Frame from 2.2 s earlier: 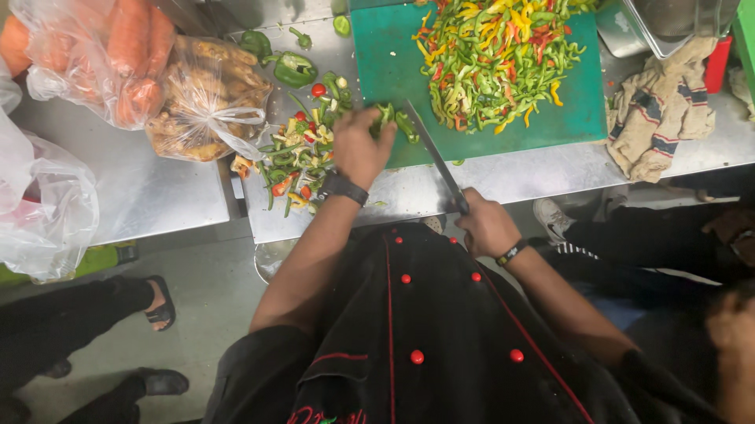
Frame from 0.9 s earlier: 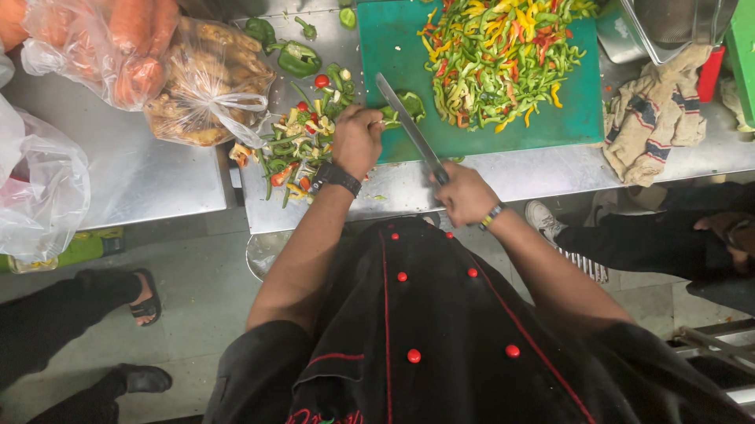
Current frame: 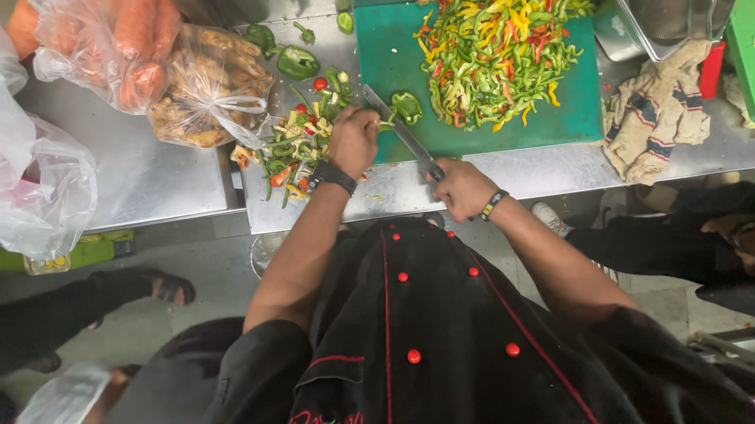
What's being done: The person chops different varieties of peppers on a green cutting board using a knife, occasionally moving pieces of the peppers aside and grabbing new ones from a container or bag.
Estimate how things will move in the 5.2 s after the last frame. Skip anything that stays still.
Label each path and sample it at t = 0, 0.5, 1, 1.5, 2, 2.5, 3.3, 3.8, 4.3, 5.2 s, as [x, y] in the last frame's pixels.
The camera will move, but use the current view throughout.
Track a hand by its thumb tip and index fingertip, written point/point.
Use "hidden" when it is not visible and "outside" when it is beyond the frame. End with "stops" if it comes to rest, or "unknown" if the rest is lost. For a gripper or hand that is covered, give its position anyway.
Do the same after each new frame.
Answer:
long knife with black handle: [405, 134] [414, 155] [403, 154] [444, 193] [480, 169] [480, 157] [418, 166] [400, 147] [443, 145] [509, 135]
green bell pepper piece: [387, 122] [390, 107] [381, 109] [391, 111] [380, 77] [351, 18] [351, 18] [351, 18] [351, 18] [404, 51]
green bell pepper piece: [407, 107] [407, 107] [407, 107] [407, 107] [407, 107] [399, 134] [314, 142] [313, 138] [350, 115] [401, 127]
left hand: [372, 124]/[376, 119] [374, 121]/[377, 116] [371, 122]/[371, 116] [351, 100]/[346, 81] [373, 81]/[375, 69] [388, 127]/[398, 116] [312, 150]/[308, 140] [313, 149]/[308, 140] [348, 132]/[339, 118] [378, 77]/[383, 70]
right hand: [450, 203]/[453, 201] [453, 215]/[445, 210] [436, 208]/[430, 195] [482, 241]/[478, 214] [502, 245]/[491, 233] [494, 240]/[483, 228] [438, 203]/[434, 183] [422, 197]/[416, 167] [474, 223]/[464, 214] [492, 208]/[487, 205]

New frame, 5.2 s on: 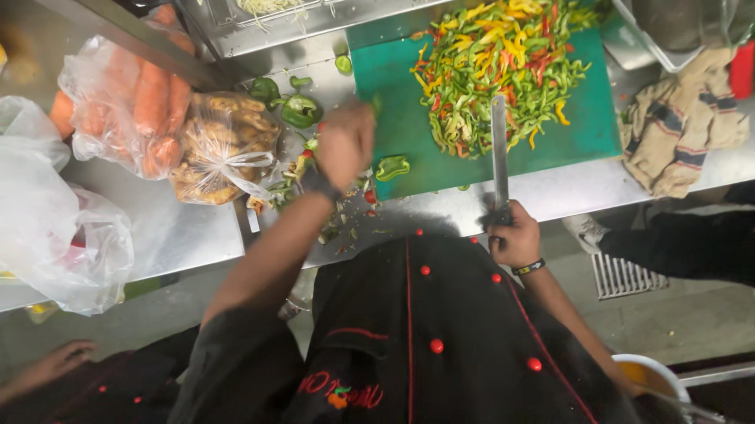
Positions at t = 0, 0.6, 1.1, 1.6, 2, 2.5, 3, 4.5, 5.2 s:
long knife with black handle: [500, 159] [455, 167] [419, 173] [404, 160] [408, 173] [408, 169] [402, 155] [396, 165] [385, 157]
green bell pepper piece: [392, 167] [406, 167] [404, 170] [405, 172] [401, 178] [399, 177] [401, 181] [400, 188] [395, 188]
left hand: [363, 127]/[368, 120] [398, 185]/[404, 175] [399, 180]/[402, 178] [398, 182]/[404, 179] [397, 184]/[402, 179] [397, 186]/[400, 177] [402, 191]/[400, 177] [397, 195]/[396, 187] [391, 191]/[392, 189]
right hand: [494, 232]/[488, 230] [455, 231]/[447, 197] [461, 234]/[459, 211] [444, 227]/[448, 211] [439, 234]/[441, 217] [437, 233]/[441, 215] [432, 223]/[437, 202] [429, 232]/[430, 214] [418, 226]/[424, 212]

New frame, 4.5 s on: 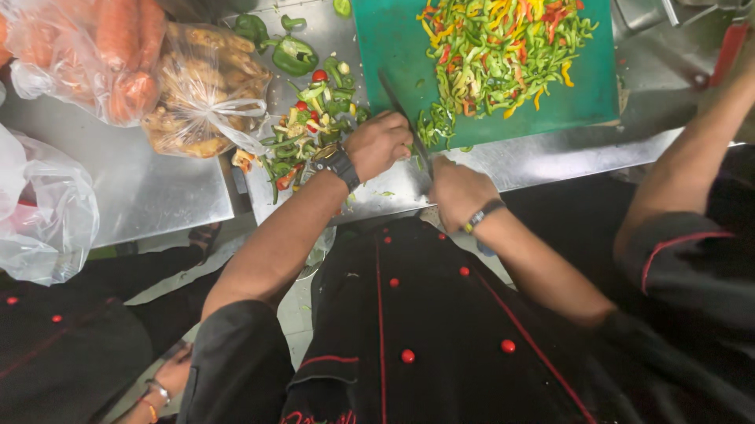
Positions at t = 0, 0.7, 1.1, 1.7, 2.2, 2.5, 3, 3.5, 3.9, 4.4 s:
long knife with black handle: [407, 122] [394, 113] [398, 107] [417, 173] [459, 97] [459, 85] [492, 112] [514, 106] [522, 111] [454, 141]
pile of sliced mixed peppers: [503, 52] [503, 52] [503, 52] [503, 52] [493, 67] [488, 67] [488, 67] [498, 50] [505, 37] [486, 40]
left hand: [407, 154]/[407, 146] [402, 149]/[403, 148] [403, 145]/[408, 139] [404, 195]/[402, 185] [411, 199]/[401, 172] [443, 197]/[421, 151] [427, 219]/[431, 209] [456, 109]/[438, 83] [488, 87]/[434, 38] [285, 69]/[280, 32]
right hand: [438, 195]/[440, 176] [425, 189]/[431, 175] [430, 192]/[436, 162] [474, 202]/[468, 200] [498, 174]/[484, 163] [486, 179]/[477, 166] [498, 198]/[491, 189] [506, 197]/[499, 187] [505, 200]/[500, 188] [493, 213]/[480, 199]

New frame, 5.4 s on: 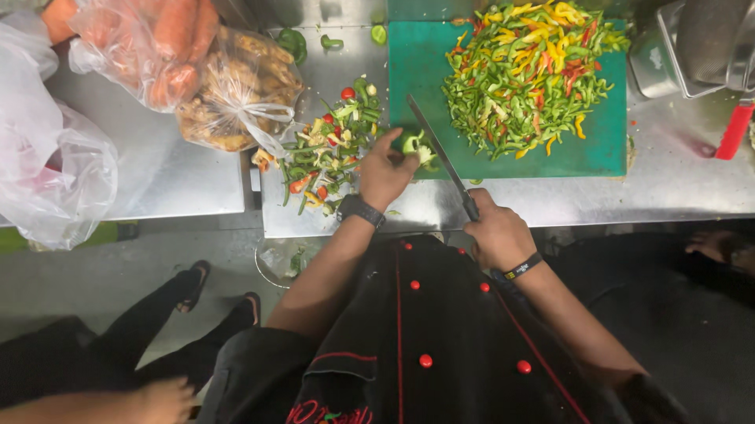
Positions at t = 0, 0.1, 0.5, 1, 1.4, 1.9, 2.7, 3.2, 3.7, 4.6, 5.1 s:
long knife with black handle: [441, 155] [437, 159] [419, 145] [411, 135] [442, 150] [423, 128] [411, 154] [437, 182] [493, 169] [472, 162] [447, 120]
green bell pepper chunk: [413, 145] [415, 142] [416, 138] [405, 144] [409, 132] [407, 135] [409, 126] [323, 31] stops
green bell pepper half: hidden hidden hidden [451, 133] [451, 133] [451, 133] [451, 133] [451, 133] [451, 133] [438, 130] [434, 133]
left hand: [412, 155]/[397, 130] [414, 153]/[398, 128] [413, 152]/[399, 127] [403, 150]/[387, 129] [405, 148]/[395, 131] [398, 149]/[396, 132] [399, 148]/[393, 133] [358, 113]/[340, 97] [432, 72]/[414, 66] [433, 147]/[429, 125] [428, 148]/[430, 133]
right hand: [479, 246]/[473, 236] [475, 246]/[472, 237] [453, 218]/[456, 188] [442, 209]/[445, 180] [473, 233]/[473, 231] [452, 211]/[450, 207] [447, 228]/[447, 228] [481, 241]/[475, 229] [502, 245]/[492, 234] [490, 248]/[481, 240] [460, 200]/[457, 197]

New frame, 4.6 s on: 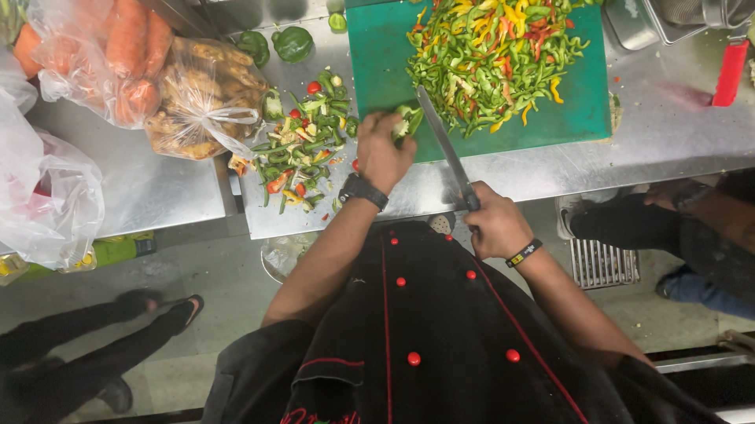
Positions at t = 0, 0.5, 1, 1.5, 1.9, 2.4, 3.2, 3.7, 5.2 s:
long knife with black handle: [447, 147] [418, 109] [419, 137] [411, 151] [387, 145] [431, 137] [409, 144] [467, 114] [446, 118]
green bell pepper chunk: [293, 44] [293, 44] [293, 44] [293, 44] [293, 44] [293, 44] [293, 44] [293, 44] [368, 76]
green bell pepper half: [407, 120] [404, 123] [405, 121] [399, 121] [393, 95] [393, 95] [298, 113] [367, 130] hidden
left hand: [407, 138]/[399, 117] [402, 140]/[401, 124] [389, 138]/[388, 129] [385, 138]/[381, 135] [338, 135]/[333, 132] [367, 90]/[349, 79] [291, 114]/[279, 104] [322, 62]/[308, 34] [359, 100]/[366, 89]
right hand: [476, 231]/[467, 224] [442, 187]/[438, 184] [445, 209]/[438, 205] [452, 221]/[452, 220] [430, 208]/[419, 185] [463, 221]/[452, 207] [437, 222]/[429, 203] [449, 202]/[443, 191] [440, 203]/[432, 199]

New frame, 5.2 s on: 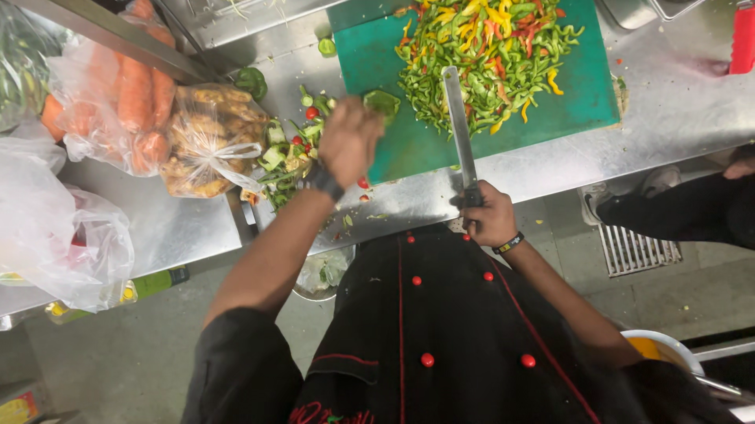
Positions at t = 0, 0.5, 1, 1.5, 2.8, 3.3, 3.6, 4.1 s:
long knife with black handle: [461, 133] [438, 132] [416, 148] [412, 149] [402, 146] [407, 145] [411, 135] [392, 143]
green bell pepper chunk: [380, 105] [409, 140] [417, 155] [419, 163] [414, 162] [413, 160] [415, 163] [417, 168]
left hand: [375, 133]/[381, 121] [399, 159]/[405, 142] [398, 165]/[409, 156] [399, 167]/[410, 160] [404, 170]/[406, 163] [408, 173]/[404, 162] [405, 177]/[405, 165] [399, 178]/[405, 168]
right hand: [469, 216]/[460, 213] [463, 212]/[449, 199] [465, 208]/[461, 183] [464, 217]/[462, 186] [443, 206]/[444, 183] [448, 205]/[450, 187] [454, 212]/[454, 179] [436, 198]/[439, 181]

